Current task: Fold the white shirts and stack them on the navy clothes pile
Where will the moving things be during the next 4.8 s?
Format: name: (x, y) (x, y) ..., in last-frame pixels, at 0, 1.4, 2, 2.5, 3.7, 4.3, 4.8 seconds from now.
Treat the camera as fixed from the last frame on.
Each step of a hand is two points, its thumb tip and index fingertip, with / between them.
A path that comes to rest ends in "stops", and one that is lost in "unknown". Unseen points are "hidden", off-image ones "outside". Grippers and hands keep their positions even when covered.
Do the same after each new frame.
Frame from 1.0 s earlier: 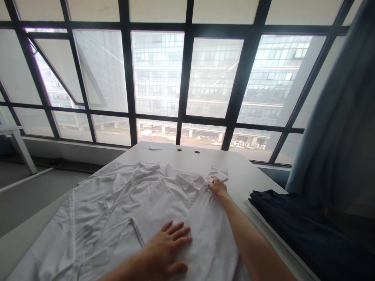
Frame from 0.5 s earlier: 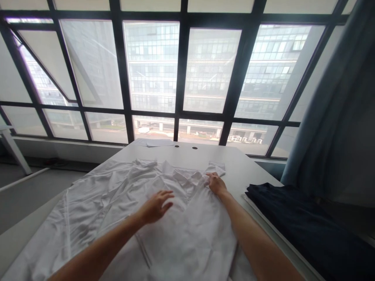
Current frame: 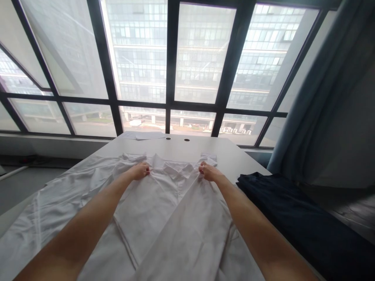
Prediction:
white long-sleeved shirt: (175, 222) (176, 221) (176, 213) (182, 232) (176, 255) (191, 276) (193, 266)
right hand: (204, 174)/(200, 174) (204, 166)/(206, 169) (209, 156)/(212, 151) (208, 190)/(210, 182) unknown

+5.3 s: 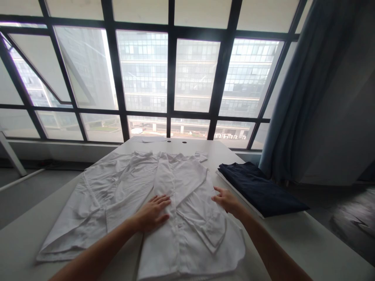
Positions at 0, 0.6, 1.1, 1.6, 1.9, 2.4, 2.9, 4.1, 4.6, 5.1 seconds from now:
white long-sleeved shirt: (185, 211) (176, 208) (178, 208) (182, 207) (180, 200) stops
left hand: (169, 215)/(173, 201) (169, 215)/(171, 199) (173, 228)/(177, 207) (180, 243)/(186, 214) (178, 237)/(186, 214) (175, 186)/(177, 178) (192, 164)/(186, 164) (199, 167)/(195, 163) (176, 170)/(174, 163) (171, 163)/(169, 159)
right hand: (210, 197)/(209, 188) (178, 210)/(172, 200) (178, 228)/(181, 215) (187, 221)/(186, 202) (187, 236)/(189, 222) (172, 235)/(166, 211) (174, 224)/(167, 213) (171, 224)/(165, 214) (173, 225)/(167, 211) (174, 223)/(166, 213)

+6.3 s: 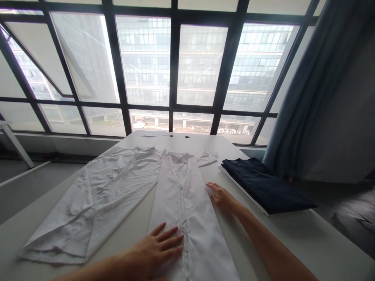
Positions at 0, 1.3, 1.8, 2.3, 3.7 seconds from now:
white long-sleeved shirt: (184, 211) (182, 188) (181, 186) (181, 186) (181, 189)
left hand: outside/(190, 252) (168, 180)/(166, 185) (169, 167)/(166, 171) (162, 194)/(157, 184) (171, 197)/(169, 186)
right hand: (212, 195)/(206, 185) (198, 183)/(198, 187) (198, 173)/(198, 173) (205, 192)/(207, 185) (189, 200)/(192, 186)

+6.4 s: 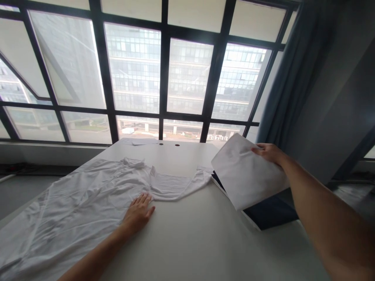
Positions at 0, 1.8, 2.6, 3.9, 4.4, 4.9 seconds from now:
white long-sleeved shirt: (249, 172) (258, 198) stops
white long-sleeved shirt: (85, 207) (150, 210) (154, 228) (160, 220) (163, 218) (162, 216)
left hand: (152, 207)/(152, 197) (162, 218)/(167, 203) (144, 235)/(142, 237) (162, 197)/(160, 197) (161, 199)/(156, 200) (165, 197)/(157, 203)
right hand: (250, 149)/(251, 149) (230, 158)/(229, 155) (182, 237)/(182, 236) unknown

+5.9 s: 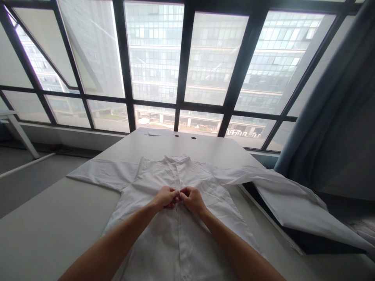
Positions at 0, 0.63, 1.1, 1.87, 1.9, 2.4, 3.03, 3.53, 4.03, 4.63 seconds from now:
left hand: (185, 190)/(179, 198) (180, 191)/(178, 198) (176, 197)/(177, 188) (176, 182)/(175, 183) (176, 182)/(175, 183) (178, 184)/(176, 185) (183, 178)/(178, 183) (180, 177)/(178, 183) (179, 178)/(178, 184) (175, 188)/(176, 179)
right hand: (180, 193)/(178, 196) (180, 193)/(179, 197) (183, 200)/(182, 194) unknown

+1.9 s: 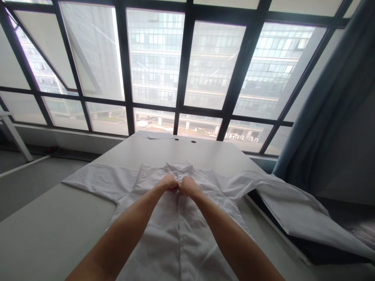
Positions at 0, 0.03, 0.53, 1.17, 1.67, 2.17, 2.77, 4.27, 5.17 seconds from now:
left hand: (178, 188)/(176, 189) (178, 188)/(176, 189) (179, 190)/(178, 191) (184, 183)/(179, 189) (182, 182)/(180, 189) (180, 184)/(180, 190) (177, 194)/(177, 185) (172, 178)/(171, 179) (178, 176)/(173, 178)

